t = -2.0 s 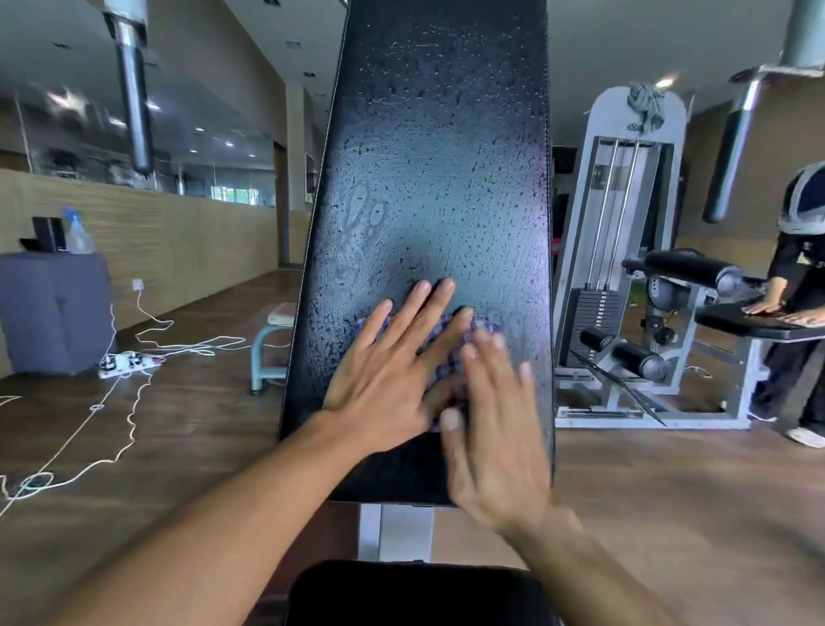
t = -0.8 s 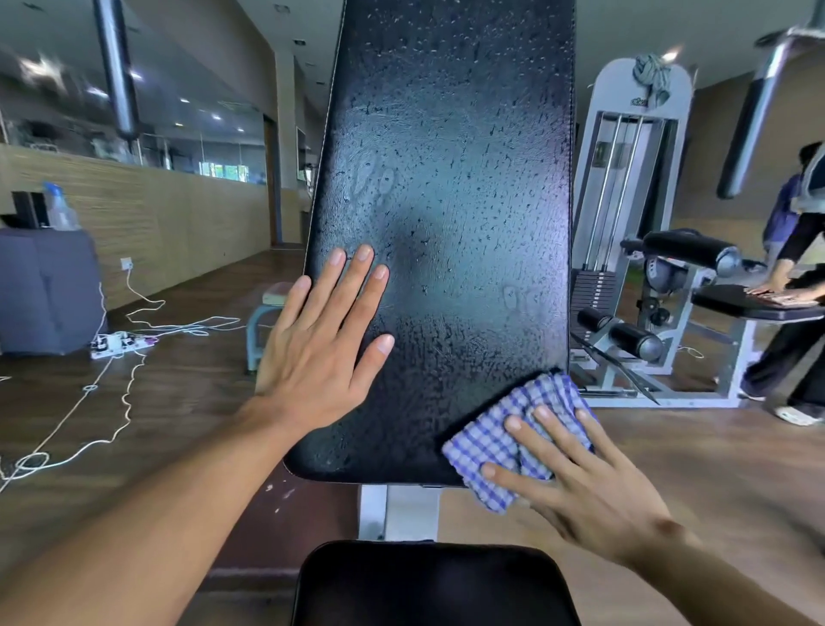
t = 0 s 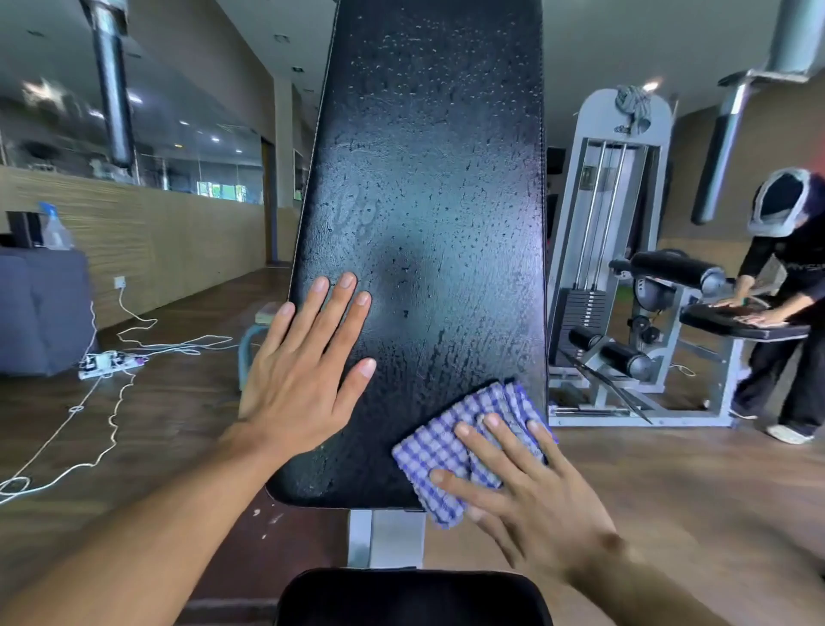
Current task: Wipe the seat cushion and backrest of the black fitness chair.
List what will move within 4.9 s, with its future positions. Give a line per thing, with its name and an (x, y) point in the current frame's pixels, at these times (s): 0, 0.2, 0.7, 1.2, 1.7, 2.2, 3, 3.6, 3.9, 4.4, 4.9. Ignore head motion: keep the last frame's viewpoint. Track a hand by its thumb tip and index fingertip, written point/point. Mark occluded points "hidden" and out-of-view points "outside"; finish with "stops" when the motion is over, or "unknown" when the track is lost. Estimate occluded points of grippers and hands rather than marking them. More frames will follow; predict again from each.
blue and white checkered cloth: (470, 452) (506, 326) (464, 306) (444, 269) (364, 318) (347, 221) (378, 272) (449, 202) (467, 225) (433, 162) (418, 16)
left hand: (365, 353)/(356, 288) (366, 353)/(356, 287) (357, 348)/(354, 289) (344, 349)/(334, 278) (398, 338)/(383, 274) (369, 249)/(368, 182) (410, 303)/(414, 236) (403, 227)/(394, 127) (362, 209)/(341, 138) (361, 212)/(340, 142) (362, 214)/(342, 149)
right hand: (471, 509)/(439, 462) (481, 365)/(468, 314) (440, 345)/(425, 293) (403, 311)/(402, 251) (429, 319)/(420, 261) (448, 315)/(458, 256) (454, 314)/(466, 264) (437, 245)/(433, 192) (436, 255)/(452, 238) (408, 194)/(394, 140) (382, 35)/outside

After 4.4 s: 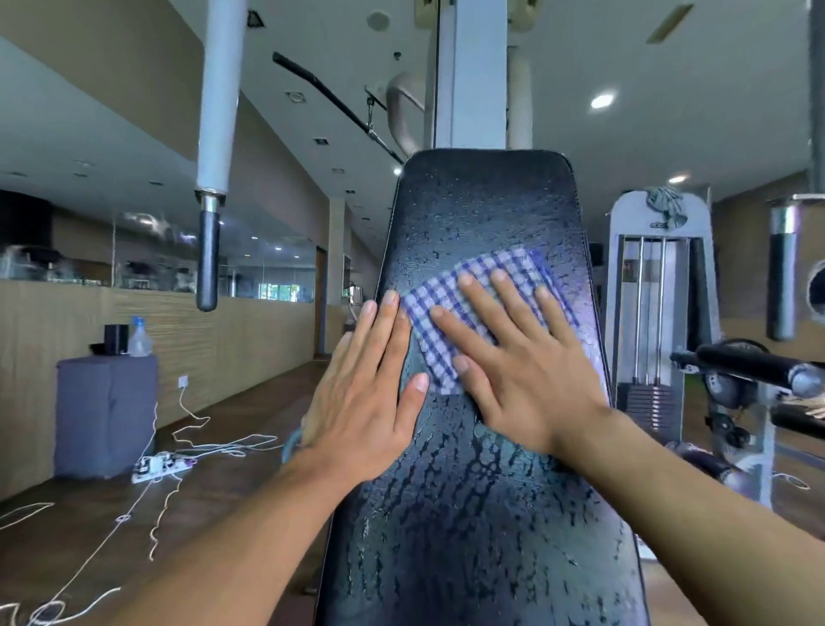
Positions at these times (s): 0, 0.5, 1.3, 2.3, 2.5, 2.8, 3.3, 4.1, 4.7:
blue and white checkered cloth: (487, 320) (466, 198) (532, 286) (427, 416) (418, 349) (497, 415) (573, 444) (551, 451) (545, 434)
left hand: (418, 369)/(399, 305) (419, 370)/(399, 309) (409, 372)/(399, 310) (447, 459)/(451, 390) (451, 397)/(440, 334) (530, 457)/(530, 386) (467, 508)/(469, 444) (421, 492)/(417, 430) (445, 491)/(437, 424)
right hand: (464, 351)/(448, 300) (435, 216)/(429, 171) (505, 308)/(502, 256) (540, 432)/(543, 370) (539, 430)/(542, 370) (651, 404)/(672, 347) (546, 482)/(550, 411) (518, 489)/(521, 420) (485, 470)/(510, 403)

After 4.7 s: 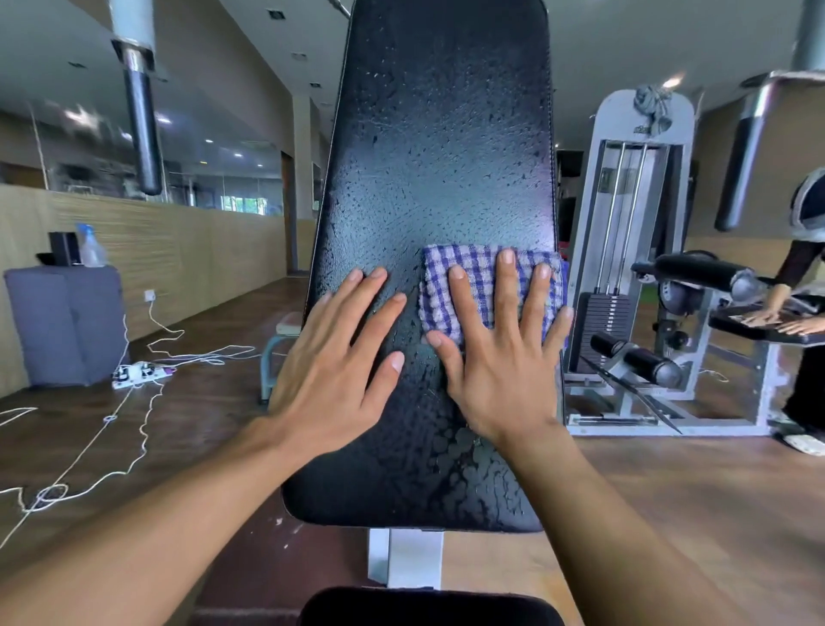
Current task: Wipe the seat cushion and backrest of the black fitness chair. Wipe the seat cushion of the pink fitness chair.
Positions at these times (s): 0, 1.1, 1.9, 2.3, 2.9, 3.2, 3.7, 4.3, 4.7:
blue and white checkered cloth: (492, 297) outside hidden outside outside outside outside (84, 248) (202, 257)
right hand: (436, 329)/(462, 271) outside unknown

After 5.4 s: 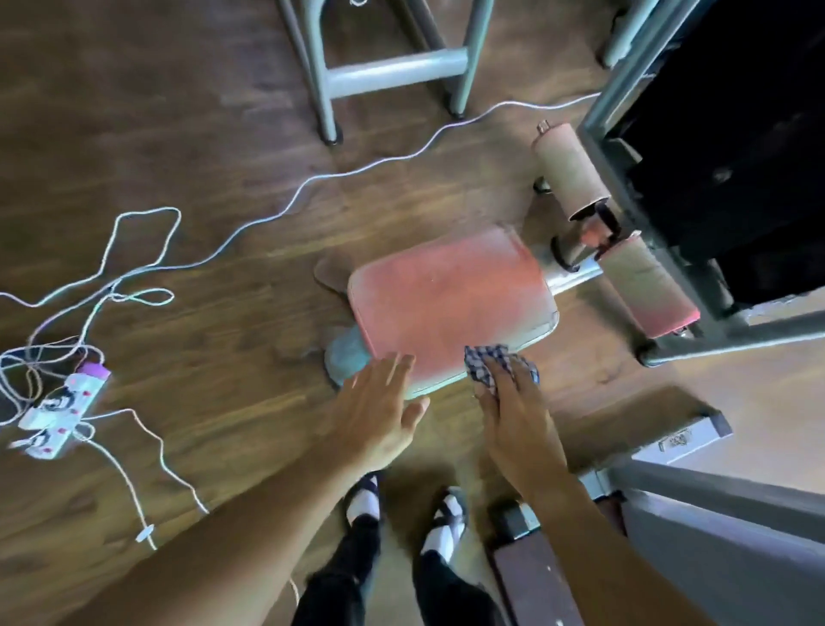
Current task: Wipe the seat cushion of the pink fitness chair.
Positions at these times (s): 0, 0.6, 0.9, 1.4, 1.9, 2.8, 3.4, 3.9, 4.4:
blue and white checkered cloth: (501, 368) (484, 292) (482, 266) (489, 243) (492, 234) (523, 288) (505, 323) (477, 320) (456, 264)
left hand: (425, 399)/(405, 366) (439, 282)/(426, 258) (436, 287)/(424, 262) (437, 286)/(426, 260) (437, 286)/(427, 259) (438, 285)/(426, 259) (439, 283)/(427, 257) (431, 275)/(423, 255) (468, 266)/(461, 242)
right hand: (480, 383)/(484, 362) (474, 289)/(477, 275) (461, 267)/(465, 242) (473, 239)/(473, 222) (478, 222)/(479, 213) (515, 283)/(526, 266) (489, 318)/(498, 302) (458, 317)/(464, 295) (492, 264)/(496, 252)

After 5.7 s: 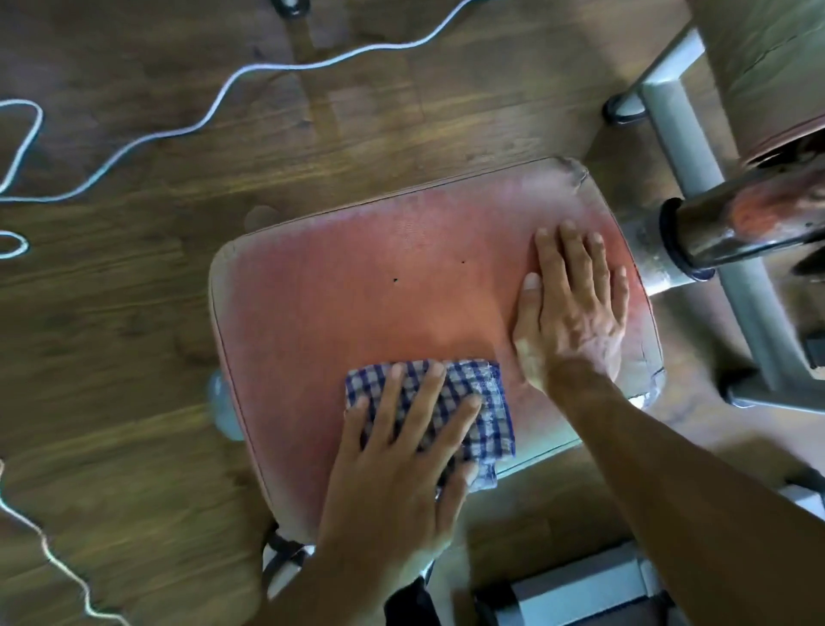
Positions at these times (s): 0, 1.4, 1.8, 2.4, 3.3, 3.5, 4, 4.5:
blue and white checkered cloth: (431, 423) (332, 500) (343, 477) (289, 360) (289, 312) (348, 231) (470, 269) (513, 387)
left hand: (466, 461)/(465, 393) (292, 336)/(303, 279) (283, 329)/(300, 274) (324, 358)/(324, 297) (341, 336)/(334, 286) (403, 244)/(396, 196) (348, 275)/(317, 221) (348, 297)/(311, 234)
right hand: (534, 275)/(551, 226) (269, 534)/(283, 458) (284, 466)/(320, 393) (442, 336)/(460, 283) (456, 358)/(466, 300) (455, 353)/(470, 294) (437, 246)/(447, 200) (468, 385)/(461, 335)

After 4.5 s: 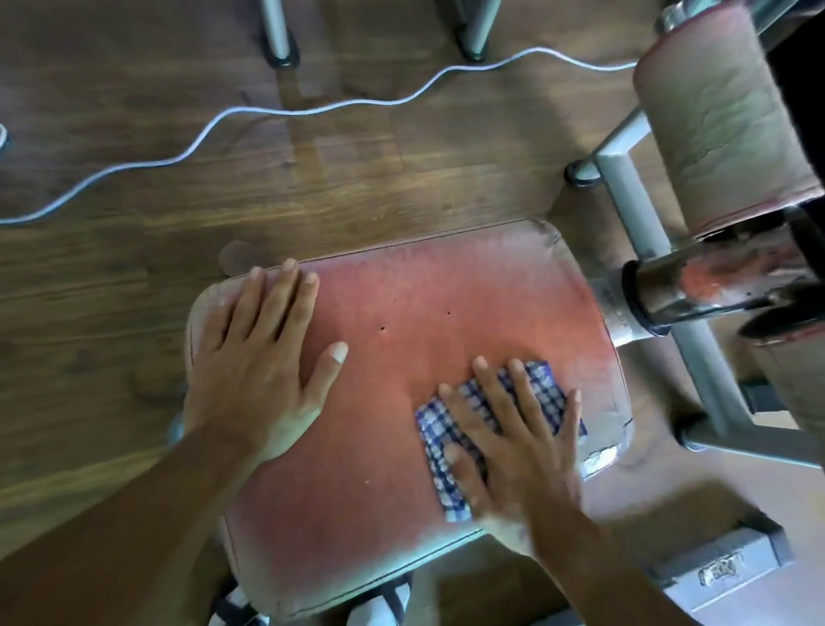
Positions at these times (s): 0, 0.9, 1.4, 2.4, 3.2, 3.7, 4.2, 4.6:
blue and white checkered cloth: (496, 439) (531, 267) (458, 483) (342, 448) (410, 462) (352, 296) (506, 348) (481, 453)
left hand: (334, 345)/(299, 280) (334, 343)/(299, 277) (330, 339)/(302, 280) (390, 503)/(396, 433) (462, 508)/(460, 443) (413, 322)/(409, 266) (489, 344)/(499, 280) (370, 371)/(344, 313)
right hand: (452, 437)/(445, 385) (492, 250)/(509, 217) (399, 462)/(434, 405) (466, 377)/(490, 331) (491, 364)/(488, 332) (502, 379)/(506, 337) (552, 341)/(563, 300) (436, 471)/(444, 413)

